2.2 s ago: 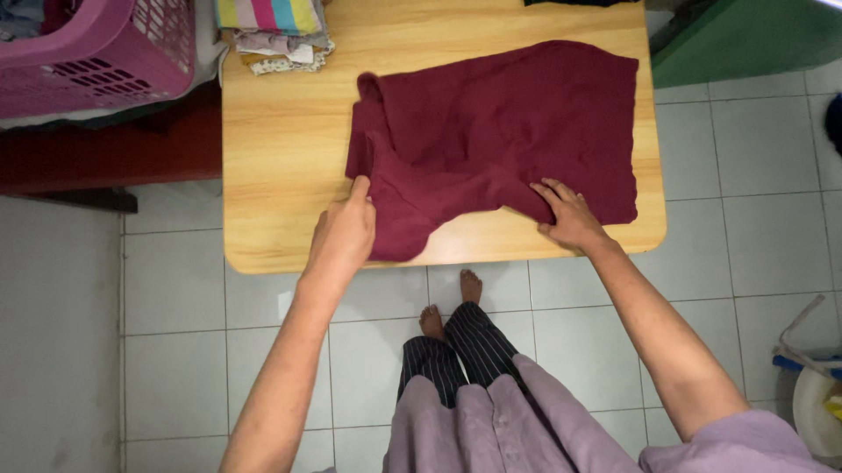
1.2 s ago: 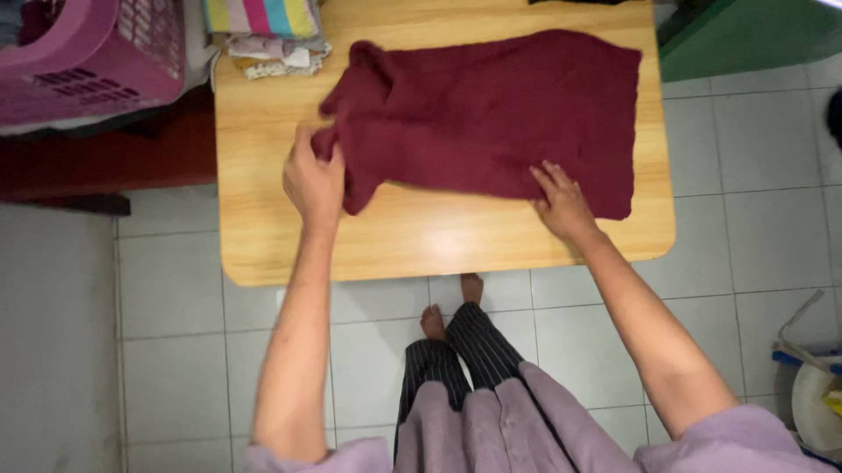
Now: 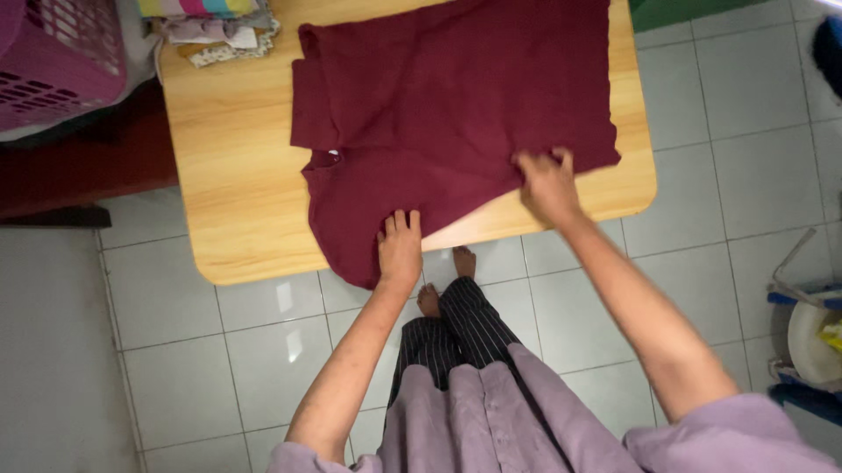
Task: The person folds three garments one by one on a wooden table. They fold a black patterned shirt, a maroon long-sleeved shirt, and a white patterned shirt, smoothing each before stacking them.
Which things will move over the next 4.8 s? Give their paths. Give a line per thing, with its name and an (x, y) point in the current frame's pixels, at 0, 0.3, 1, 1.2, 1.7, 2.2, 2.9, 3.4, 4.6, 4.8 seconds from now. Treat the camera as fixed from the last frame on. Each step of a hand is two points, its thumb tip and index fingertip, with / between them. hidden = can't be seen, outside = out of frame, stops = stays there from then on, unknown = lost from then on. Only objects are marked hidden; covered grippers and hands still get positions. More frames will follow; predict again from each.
maroon long-sleeved shirt: (450, 116) (450, 116) (447, 120) (449, 120) (453, 134) (470, 124) (453, 133) (455, 147) (448, 121) (454, 115)
left hand: (409, 242)/(413, 215) (408, 231)/(408, 209) (418, 243)/(409, 239) (427, 239)/(406, 245) (411, 230)/(394, 197) (411, 181)/(410, 151) (347, 57)/(355, 44) (352, 160)/(331, 153) (361, 102)/(330, 73) (400, 131)/(379, 97)
right hand: (529, 182)/(515, 161) (514, 154)/(508, 121) (570, 167)/(563, 146) (618, 180)/(604, 170) (545, 227)/(540, 214) (575, 170)/(568, 155) (510, 57)/(517, 35) (479, 38)/outside (551, 6)/outside (423, 118)/(418, 96)

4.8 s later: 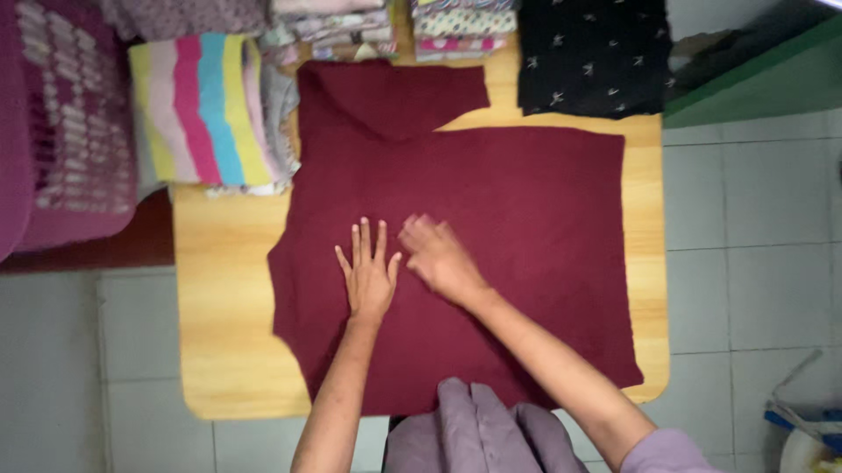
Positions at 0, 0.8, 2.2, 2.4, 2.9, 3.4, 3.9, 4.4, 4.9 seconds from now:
maroon long-sleeved shirt: (454, 250) (449, 246) (452, 269) (444, 261) (447, 269) (447, 276) (437, 263) (450, 260) (458, 268)
left hand: (400, 254)/(381, 221) (376, 327)/(351, 298) (469, 409)/(464, 368) (476, 370)/(477, 352) (389, 396)/(397, 373) (385, 403)/(397, 377) (374, 292)/(368, 275) (311, 318)/(303, 282) (335, 339)/(327, 306)
right hand: (422, 257)/(419, 232) (469, 289)/(483, 262) (514, 392)/(508, 380) (508, 383)/(510, 372) (580, 354)/(576, 342) (605, 363)/(598, 347) (558, 275)/(568, 269) (403, 376)/(413, 364) (509, 267)/(514, 248)

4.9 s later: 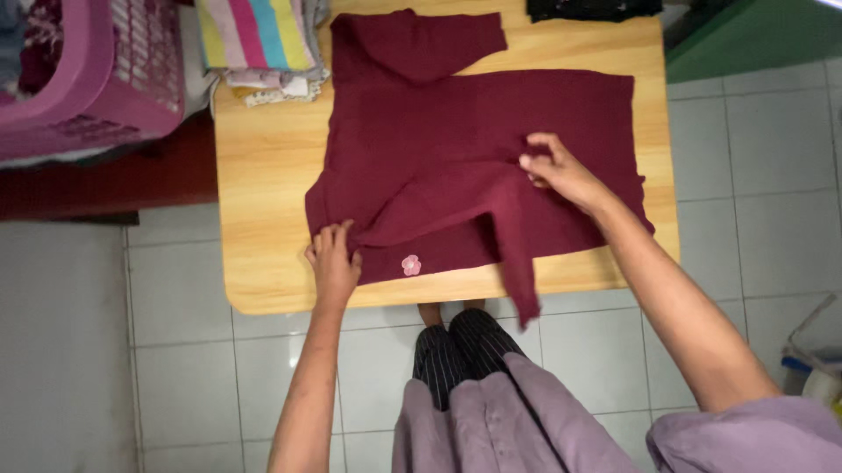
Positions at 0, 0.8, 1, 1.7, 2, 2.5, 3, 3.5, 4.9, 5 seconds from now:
maroon long-sleeved shirt: (474, 173) (466, 168) (465, 167) (468, 157) (469, 163) (461, 172) (481, 202) (472, 205) stops
left hand: (359, 257)/(351, 220) (367, 250)/(377, 238) (370, 256)/(377, 235) (404, 189)/(388, 159) (363, 124)/(334, 95) (355, 90)/(334, 81) (372, 233)/(355, 206) (386, 173)/(384, 158) (381, 219)/(394, 210) (374, 235)/(386, 233)
right hand: (522, 165)/(525, 154) (614, 193)/(623, 179) (612, 183)/(614, 163) (604, 166)/(614, 135) (564, 122)/(555, 93) (554, 87)/(546, 74) (585, 213)/(580, 193) (562, 201)/(558, 190) (558, 227)/(553, 210) (565, 241)/(565, 225)

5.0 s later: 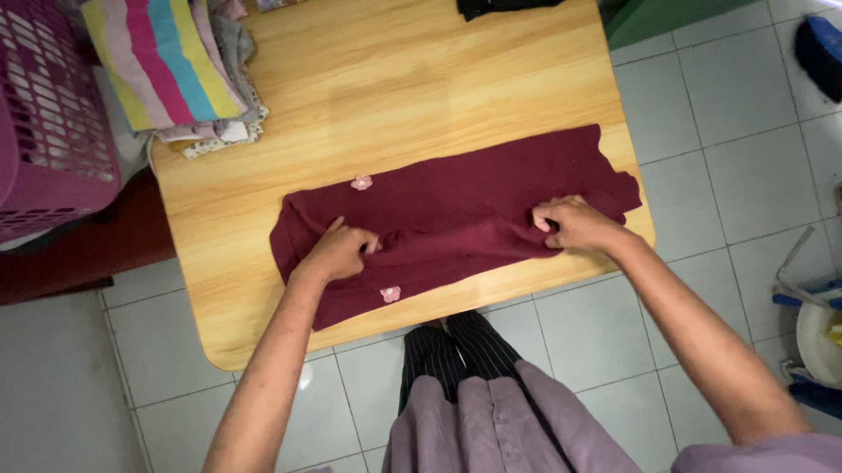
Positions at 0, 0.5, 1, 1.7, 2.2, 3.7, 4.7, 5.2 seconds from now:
maroon long-sleeved shirt: (454, 221) (456, 222) (458, 219) (461, 218) (459, 217) (472, 219) (500, 178) (541, 174)
left hand: (356, 259)/(368, 255) (355, 242)/(374, 235) (361, 193)/(367, 186) (352, 197)/(346, 186) (347, 195)/(341, 184) (316, 248)/(274, 245) (573, 223)/(567, 166) (521, 211)/(528, 179)
right hand: (550, 241)/(548, 225) (558, 218)/(551, 227) (561, 172)/(568, 163) (510, 196)/(496, 166) (443, 206)/(432, 192) (412, 238)/(410, 200) (595, 167)/(552, 169) (624, 161)/(622, 150)

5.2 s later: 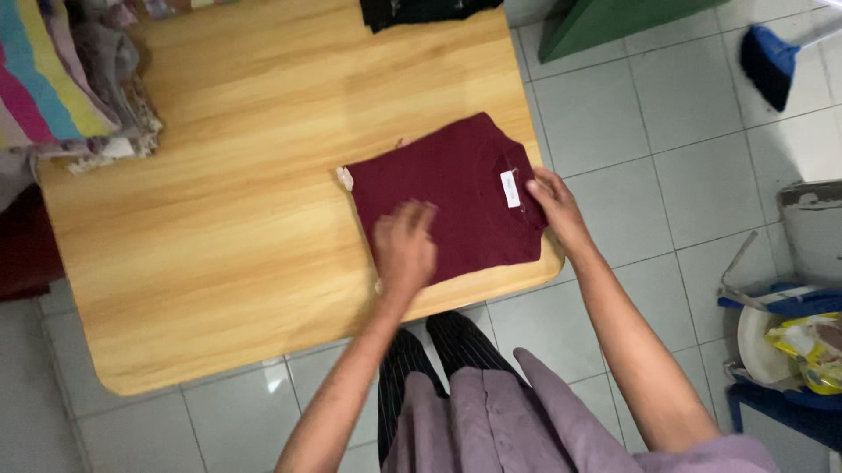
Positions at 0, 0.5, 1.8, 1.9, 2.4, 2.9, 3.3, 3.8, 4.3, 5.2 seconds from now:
maroon long-sleeved shirt: (447, 200) (442, 193) (387, 246) (371, 259) (369, 270) (394, 207) outside outside outside outside
left hand: (425, 239)/(428, 207) (422, 228)/(412, 188) (334, 252)/(322, 262) (343, 286)/(342, 294) (350, 267)/(348, 263) (354, 205)/(341, 188) outside (366, 35)/(348, 27) (345, 112)/(343, 103) (24, 206)/(3, 184)
right hand: (532, 184)/(535, 171) (463, 182)/(464, 161) (460, 265)/(444, 245) (465, 248)/(455, 222) (445, 250)/(447, 238) (465, 207)/(463, 168) outside (455, 12)/outside (424, 92)/(410, 42) (147, 167)/(90, 136)

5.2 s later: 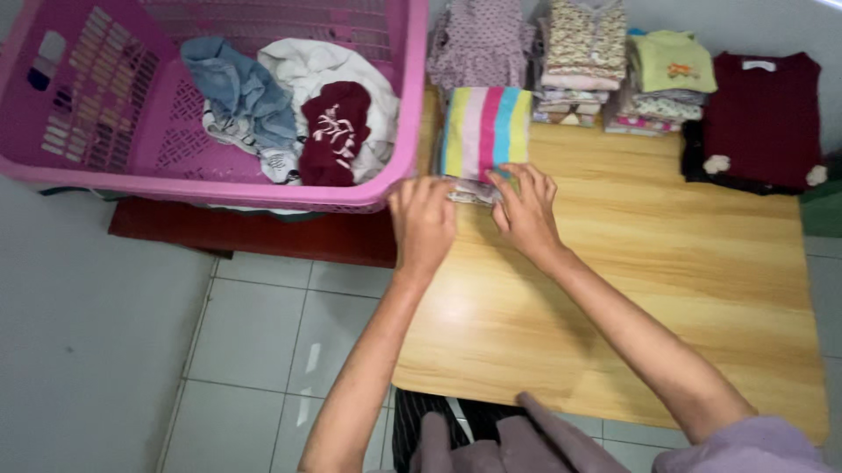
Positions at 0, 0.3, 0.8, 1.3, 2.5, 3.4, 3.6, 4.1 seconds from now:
white shirt with black pattern: (257, 145) (257, 145) (257, 145) (266, 144) (531, 190) (772, 303) (657, 290) (606, 269)
left hand: (446, 200)/(452, 183) (303, 157)/(306, 145) (306, 157)/(306, 140) (311, 164)/(310, 152) (539, 216)/(544, 200) (550, 207)/(574, 193) (496, 264)/(508, 253) (509, 297)/(494, 291)
right hand: (499, 205)/(493, 175) (464, 151)/(451, 129) (389, 137)/(400, 116) (364, 182)/(370, 171) (647, 178)/(639, 172) (691, 334)/(693, 318) (568, 369)/(565, 360) (647, 327)/(665, 328)

